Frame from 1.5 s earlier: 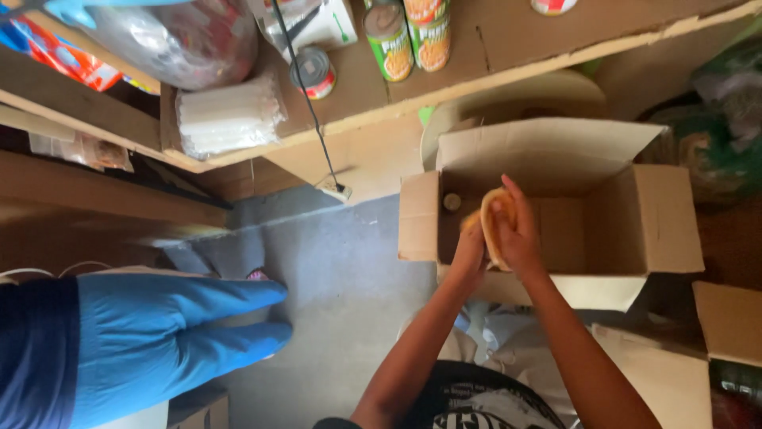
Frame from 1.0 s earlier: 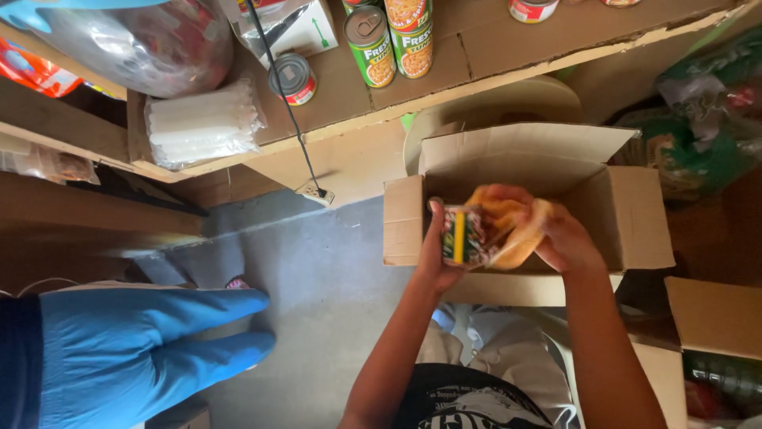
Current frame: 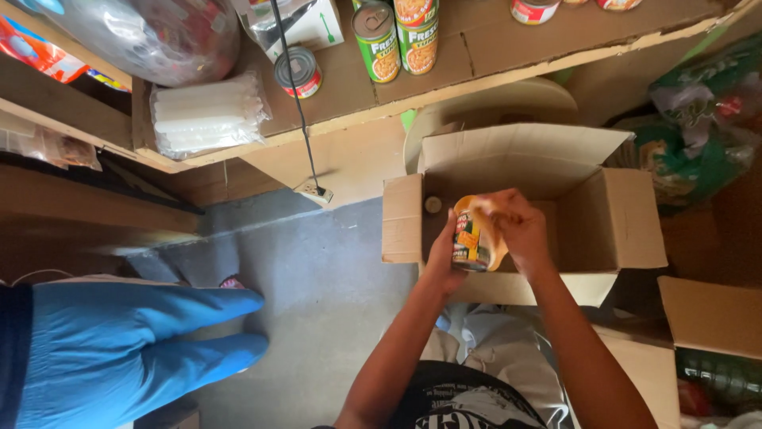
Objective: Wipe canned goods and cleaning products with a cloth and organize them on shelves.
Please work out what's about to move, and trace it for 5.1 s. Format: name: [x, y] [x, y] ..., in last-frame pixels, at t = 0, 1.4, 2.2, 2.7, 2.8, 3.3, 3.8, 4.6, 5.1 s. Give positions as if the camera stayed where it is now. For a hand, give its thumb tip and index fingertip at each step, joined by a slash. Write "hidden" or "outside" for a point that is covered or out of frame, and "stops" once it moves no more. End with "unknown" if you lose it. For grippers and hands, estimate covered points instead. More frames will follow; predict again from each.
green Young's Town sardine can: [470, 241] [458, 219] [437, 218] outside outside hidden hidden hidden hidden
orange cloth: [488, 226] [475, 217] [476, 219] hidden hidden hidden hidden [461, 163] [461, 163]
left hand: [453, 215]/[476, 217] [480, 229]/[465, 180] [457, 229]/[427, 184] outside outside unknown
right hand: [486, 225]/[480, 217] [473, 232]/[469, 219] [486, 211]/[485, 202] [605, 21]/outside unknown

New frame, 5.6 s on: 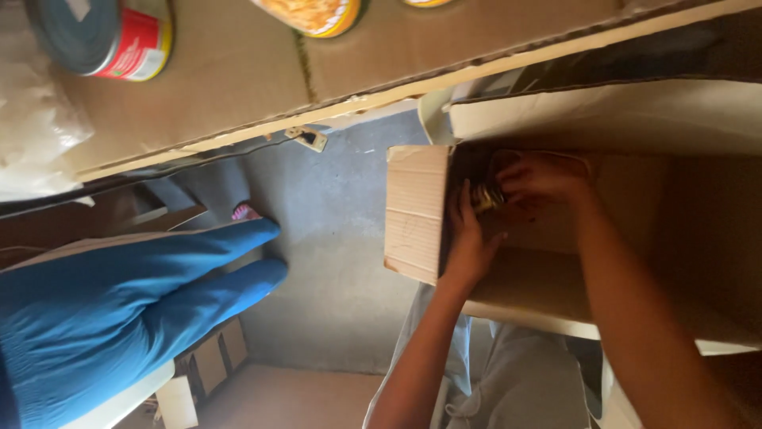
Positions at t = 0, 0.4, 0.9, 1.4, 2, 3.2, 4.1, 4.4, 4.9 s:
green Young's Town sardine can: [486, 197] [494, 235] [522, 285] [619, 386] hidden hidden [603, 351] [609, 369] [622, 403]
orange cloth: [536, 197] [526, 191] [620, 298] [692, 323] outside outside [654, 355] [564, 371] [627, 285]
left hand: [504, 235]/[464, 181] [469, 216]/[498, 219] [494, 253]/[521, 242] [607, 317]/[650, 354] [600, 341]/[607, 321] [543, 297]/[569, 284] [586, 325]/[629, 334] [574, 327]/[620, 317] [636, 419]/[624, 312]
right hand: [502, 187]/[495, 187] [534, 204]/[524, 199] [581, 333]/[581, 286] [727, 293]/[700, 273] [604, 330]/[612, 316] outside/[705, 422] outside/[731, 275] [588, 395]/[616, 336] [662, 335]/[651, 334]

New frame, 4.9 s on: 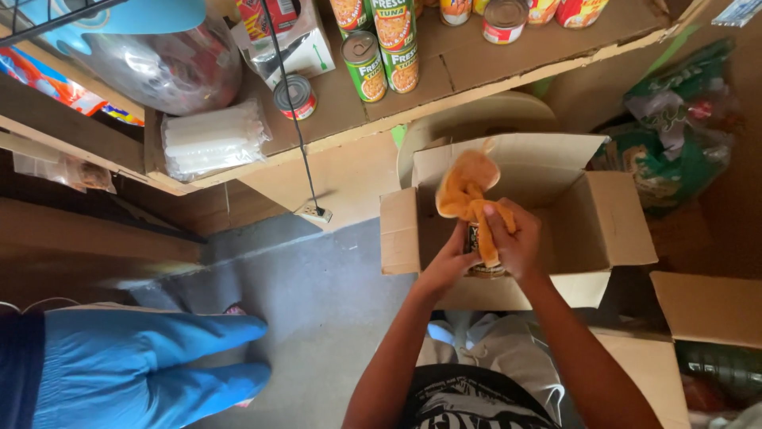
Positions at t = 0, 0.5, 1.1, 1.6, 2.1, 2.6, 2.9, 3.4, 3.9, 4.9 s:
green Young's Town sardine can: [481, 248] [429, 223] hidden hidden hidden hidden hidden hidden hidden hidden
orange cloth: [472, 193] [453, 187] stops
open cardboard box for cans: [518, 223] [518, 223] [518, 223] [518, 223] [518, 223] [518, 223] [518, 223] [518, 223] [485, 190] [580, 361]
left hand: [489, 253]/[473, 206] [436, 221]/[417, 187] unknown
right hand: [489, 207]/[491, 215] [470, 214]/[467, 191] unknown

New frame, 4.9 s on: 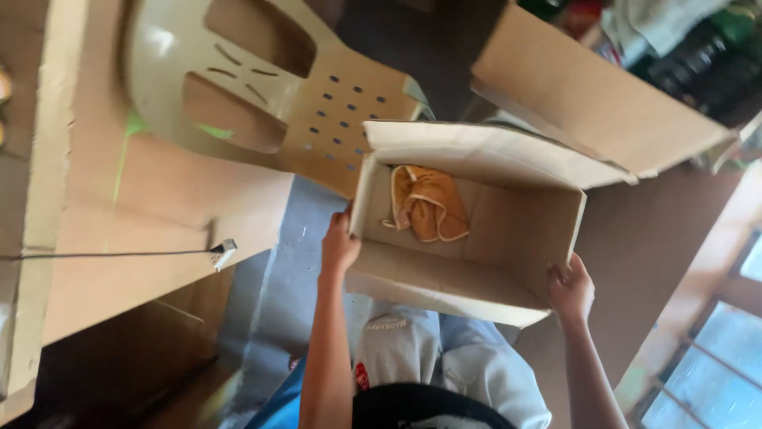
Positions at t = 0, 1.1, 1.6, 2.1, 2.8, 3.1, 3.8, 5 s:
orange cloth: [429, 204] [429, 204] [513, 198] [599, 208] outside hidden outside outside
open cardboard box for cans: [470, 226] [562, 209] [548, 218] [568, 222] outside stops
left hand: [352, 233]/[352, 199] [482, 216]/[482, 187] [463, 226]/[469, 193] [518, 208]/[520, 180] outside outside outside outside
right hand: [554, 268]/[563, 248] [617, 250]/[623, 228] [501, 229]/[500, 211] [572, 242]/[574, 234] outside outside outside outside

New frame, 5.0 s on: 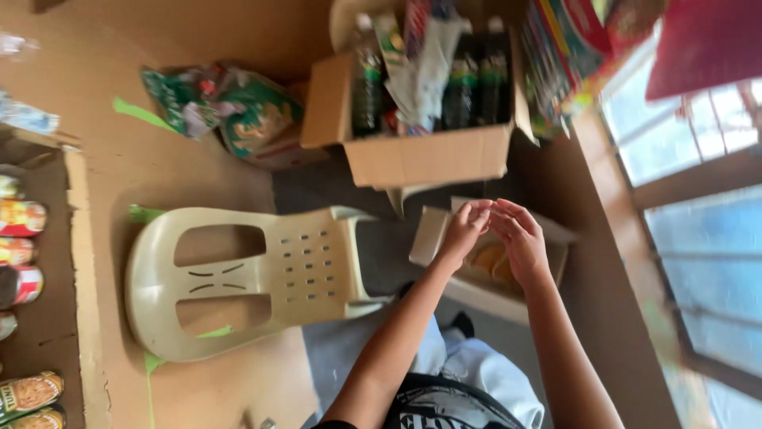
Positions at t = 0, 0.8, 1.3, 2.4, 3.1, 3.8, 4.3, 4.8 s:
cardboard box of cleaning products: [426, 101] [423, 99] [418, 85] [402, 97] [380, 110] [370, 122] stops
green dishwashing liquid bottle: [367, 77] [367, 77] [367, 77] [367, 77] [367, 77] [357, 124] [356, 128] [392, 162]
pale white-green cloth: [425, 72] [425, 72] [425, 72] [425, 72] [425, 72] [403, 117] [372, 84] [382, 114]
left hand: [487, 211]/[490, 205] [341, 121]/[337, 104] [337, 128]/[327, 104] [337, 159]/[320, 146] [329, 159]/[294, 141] [359, 145]/[321, 117] [316, 127]/[342, 108] [349, 141]/[374, 130]
right hand: [504, 215]/[499, 202] [518, 88]/[525, 80] [521, 76]/[523, 63] [507, 81]/[508, 70] [492, 93]/[500, 76] [388, 104]/[398, 59] [358, 68]/[357, 49] [372, 112]/[364, 80]

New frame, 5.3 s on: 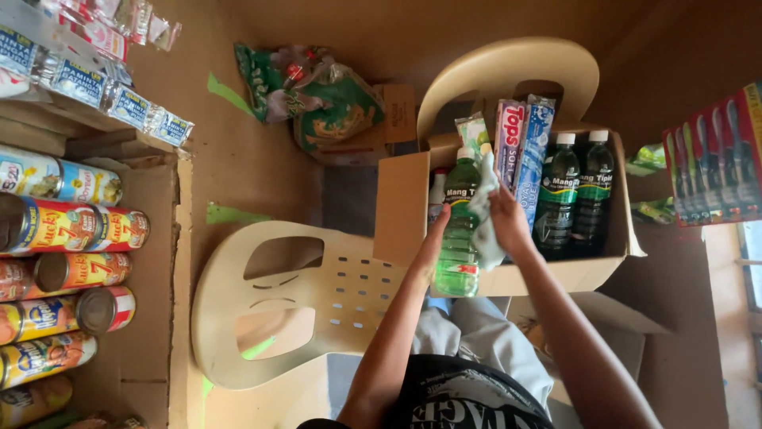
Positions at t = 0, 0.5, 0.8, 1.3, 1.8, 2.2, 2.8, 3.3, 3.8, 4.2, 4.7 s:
green dishwashing liquid bottle: [460, 224] [466, 232] [467, 192] [448, 190] [451, 203] [470, 229] [454, 208] [468, 179] [454, 184] [471, 212] [394, 169]
pale white-green cloth: [486, 214] [486, 196] [462, 228] [458, 253] [470, 184] [495, 177] [481, 151] [454, 252] [492, 201] [501, 150] [480, 226]
left hand: [444, 206]/[473, 220] [449, 203]/[476, 206] [453, 200]/[481, 206] [431, 186]/[464, 192] [434, 189]/[461, 187] [445, 201]/[474, 201] [441, 183]/[462, 174] [418, 156]/[448, 142] [458, 153]/[424, 128] [463, 179]/[458, 150] [386, 157]/[337, 151]
right hand: [488, 204]/[485, 196] [496, 191]/[492, 156] [465, 244]/[458, 204] [476, 271]/[453, 231] [461, 211]/[470, 177] [500, 155]/[501, 139] [494, 155]/[494, 175] [498, 175]/[472, 163] [485, 208]/[479, 189] [495, 146]/[494, 124] [504, 174]/[471, 176]

